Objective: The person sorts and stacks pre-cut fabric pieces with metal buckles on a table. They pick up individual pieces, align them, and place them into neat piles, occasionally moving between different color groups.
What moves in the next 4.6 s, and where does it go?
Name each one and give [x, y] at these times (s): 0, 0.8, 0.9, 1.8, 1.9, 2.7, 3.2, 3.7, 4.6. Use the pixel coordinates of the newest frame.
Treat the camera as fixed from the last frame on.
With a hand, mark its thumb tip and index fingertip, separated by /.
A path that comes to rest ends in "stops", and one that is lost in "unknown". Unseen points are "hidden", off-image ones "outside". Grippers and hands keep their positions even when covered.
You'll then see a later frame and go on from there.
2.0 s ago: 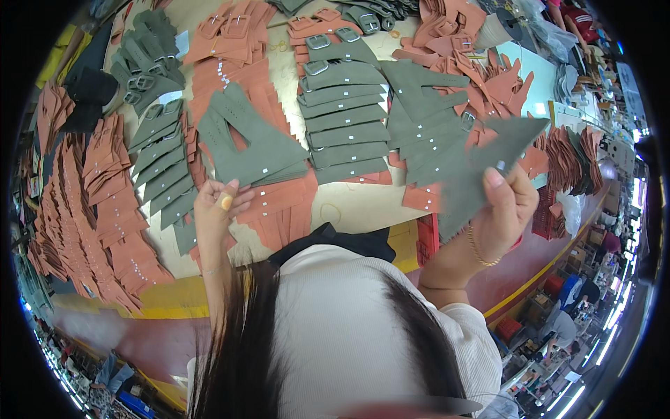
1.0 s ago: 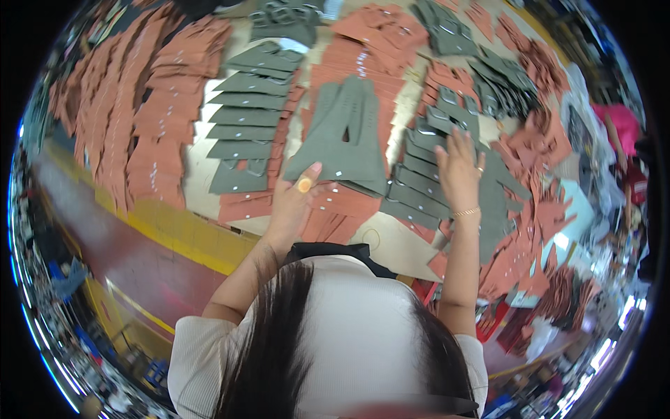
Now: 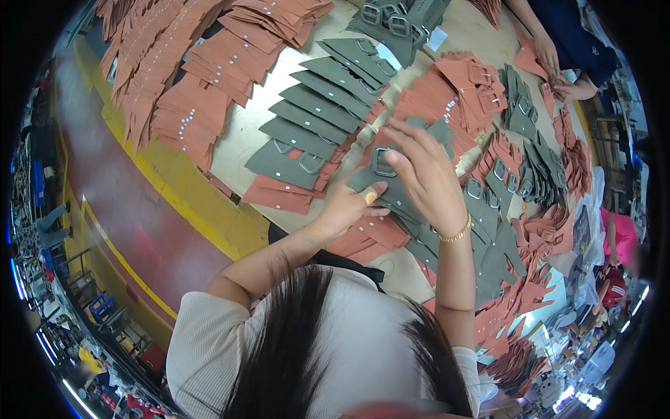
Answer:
green double-buckle piece: [385, 180] [417, 169] [420, 170] [403, 180] [402, 181] hidden hidden hidden hidden
green double-buckle piece: [284, 166] [284, 166] [284, 166] [267, 159] [266, 153] [399, 180] [555, 165] [521, 108] [544, 163]
left hand: [381, 181]/[379, 163] [387, 186]/[389, 175] [387, 185]/[390, 174] [388, 181]/[380, 172] [385, 183]/[374, 170] [388, 172]/[381, 164] [543, 138]/[528, 121] [515, 115]/[514, 112] [364, 169]/[363, 136]
right hand: [388, 157]/[392, 138] [330, 151]/[342, 130] [326, 156]/[334, 133] [286, 170]/[287, 165] [284, 169]/[284, 162] [393, 208]/[398, 202] [470, 258]/[476, 255] [470, 288]/[475, 283] [488, 326]/[491, 323]

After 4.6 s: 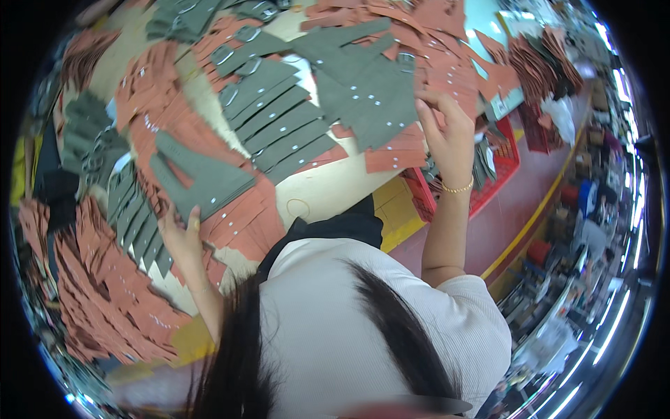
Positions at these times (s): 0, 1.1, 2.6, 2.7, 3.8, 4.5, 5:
green two-strap piece: [379, 100] [383, 99] [203, 185] [202, 184] [179, 141] hidden hidden
green double-buckle piece: [258, 86] [258, 86] [250, 89] [249, 90] [210, 189] [202, 199] hidden
green double-buckle piece: [120, 183] [120, 183] [120, 183] [120, 183] [120, 194] [154, 166] [198, 195]
left hand: [195, 210]/[173, 203] [182, 207]/[185, 204] [193, 208]/[199, 203] [193, 206]/[200, 201] [204, 201]/[208, 193] [155, 222]/[196, 191] [184, 208]/[187, 204]
right hand: [423, 105]/[423, 96] [409, 119]/[412, 131] [267, 125]/[268, 102] [266, 122]/[268, 98] [142, 203]/[137, 186] [203, 175]/[178, 173] [245, 201]/[230, 192]

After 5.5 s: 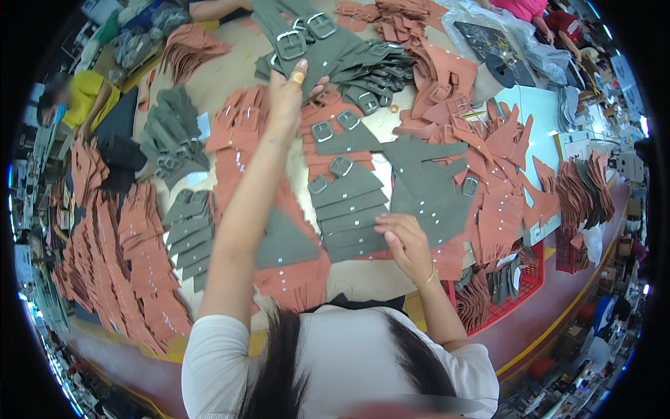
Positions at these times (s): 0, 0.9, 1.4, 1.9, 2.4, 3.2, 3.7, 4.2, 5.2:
green double-buckle piece: [311, 49] [316, 85] [316, 85] [316, 85] hidden hidden hidden hidden hidden
green two-strap piece: [434, 199] [434, 199] [434, 199] [435, 210] [432, 207] [266, 228] [273, 229] [277, 229] [267, 189]
green double-buckle piece: [343, 184] [343, 184] [343, 184] [343, 184] [343, 184] [343, 184] [342, 182] [296, 180] [280, 247]
green double-buckle piece: [188, 206] [188, 206] [188, 206] [188, 206] [188, 206] [188, 206] [188, 206] [188, 206] [175, 201]
left hand: [304, 61]/[301, 55] [262, 164]/[252, 150] [254, 248]/[236, 236] [246, 243]/[232, 233] [248, 246]/[241, 241] [238, 248]/[257, 249] [257, 252]/[258, 248] [256, 258]/[264, 253] [263, 255]/[271, 248]
right hand: [385, 233]/[381, 229] [446, 224]/[440, 222] [477, 213]/[478, 210] [456, 224]/[457, 223] [454, 226]/[450, 238] [290, 243]/[291, 257] [340, 220]/[348, 203] [313, 231]/[305, 211] [188, 215]/[187, 196]

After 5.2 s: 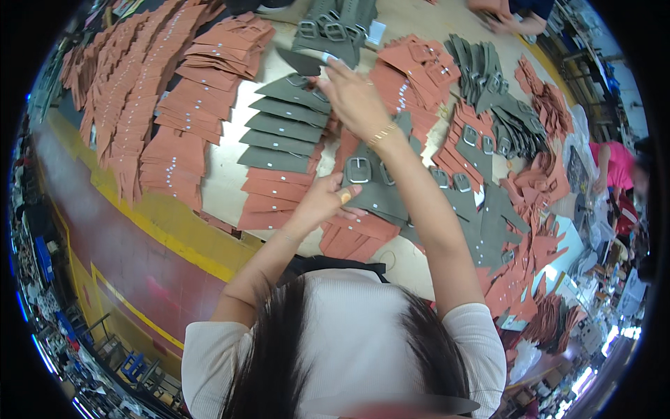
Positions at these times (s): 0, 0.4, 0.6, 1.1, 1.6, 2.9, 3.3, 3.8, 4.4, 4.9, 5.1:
green double-buckle piece: [309, 63] [372, 179] [367, 179] [444, 164] [487, 86] [495, 100] hidden hidden hidden hidden hidden
green two-strap piece: hidden [489, 237] [489, 237] [489, 237] [489, 237] [471, 236] [476, 232] [485, 232] [394, 157] [361, 168] [375, 169]
green double-buckle piece: [455, 193] [455, 193] [455, 193] [455, 193] [455, 193] [455, 193] [455, 193] [455, 193] [455, 193] [448, 190] [451, 179]
left hand: [360, 185]/[360, 181] [348, 161]/[354, 177] [355, 174]/[348, 177] [444, 159]/[423, 138] [484, 94]/[478, 88] [338, 156]/[325, 133] [351, 170]/[348, 141] [361, 164]/[346, 156] [323, 133]/[346, 157] [360, 174]/[349, 168] [366, 169]/[358, 168]
right hand: [319, 87]/[326, 70] [373, 227]/[376, 199] [370, 228]/[372, 208] [455, 227]/[451, 218] [460, 242]/[459, 237] [478, 260]/[479, 262] [480, 253]/[494, 258] [501, 253]/[496, 262] [441, 193]/[436, 191] [441, 220]/[447, 212] [451, 203]/[457, 193]

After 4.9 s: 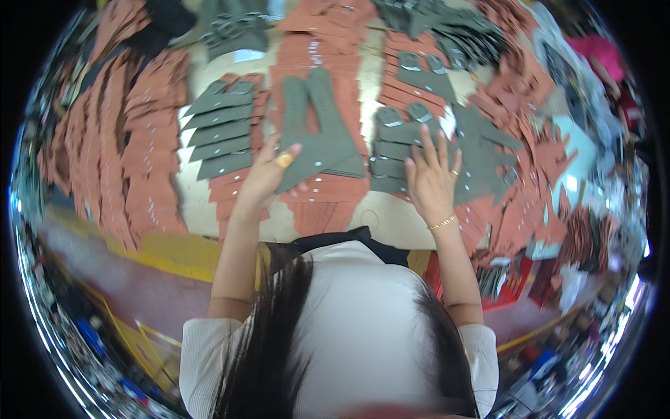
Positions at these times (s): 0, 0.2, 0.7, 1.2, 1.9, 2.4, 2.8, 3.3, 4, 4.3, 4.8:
green two-strap piece: [310, 138] [320, 135] [314, 95] [319, 87] hidden hidden hidden hidden hidden hidden hidden
green double-buckle piece: [406, 126] [403, 113] [300, 138] [304, 148] hidden hidden hidden hidden hidden hidden hidden
green double-buckle piece: [222, 97] [222, 97] [222, 97] [206, 80] [304, 135] [306, 144] [312, 146] [312, 125] outside outside hidden
pile of green buckled pieces: [406, 15] [406, 15] [406, 15] [406, 15] [406, 15] outside outside outside outside stops
left hand: [298, 145]/[293, 143] [299, 138]/[300, 140] [293, 135]/[305, 137] [278, 129]/[297, 137] [286, 135]/[291, 143] [287, 143]/[293, 150] [290, 147]/[297, 154] [296, 125]/[301, 125] outside outside outside
right hand: [410, 161]/[417, 149] [412, 138]/[418, 125] [299, 169]/[299, 154] [214, 93]/[220, 83] [357, 90]/[354, 75] outside outside outside [524, 133]/[503, 122] [526, 155]/[515, 144] [502, 194]/[501, 193]

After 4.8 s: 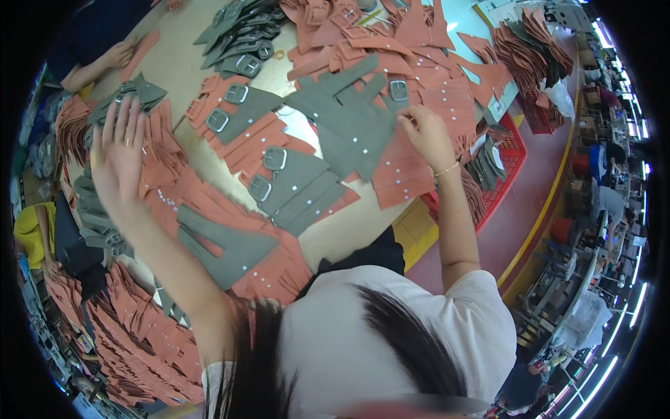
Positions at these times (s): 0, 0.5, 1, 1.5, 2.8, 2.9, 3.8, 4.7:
green two-strap piece: [354, 117] [355, 118] [352, 122] [285, 173] [220, 237] [220, 237] [225, 236] [195, 214]
green double-buckle piece: [287, 178] [287, 178] [287, 178] [287, 178] [287, 178] [287, 178] [287, 178] [238, 216]
left hand: [99, 133]/[119, 111] [218, 281]/[209, 270] [228, 278]/[208, 272] [219, 272]/[221, 270] [219, 269]/[217, 264] [220, 269]/[217, 263] [223, 264]/[223, 253] [219, 260]/[214, 247]
right hand: [403, 117]/[403, 116] [393, 118]/[402, 118] [388, 112]/[396, 111] [359, 122]/[369, 117] [326, 193]/[323, 191] [326, 197]/[325, 196] [327, 203]/[326, 204] [192, 290]/[189, 278]

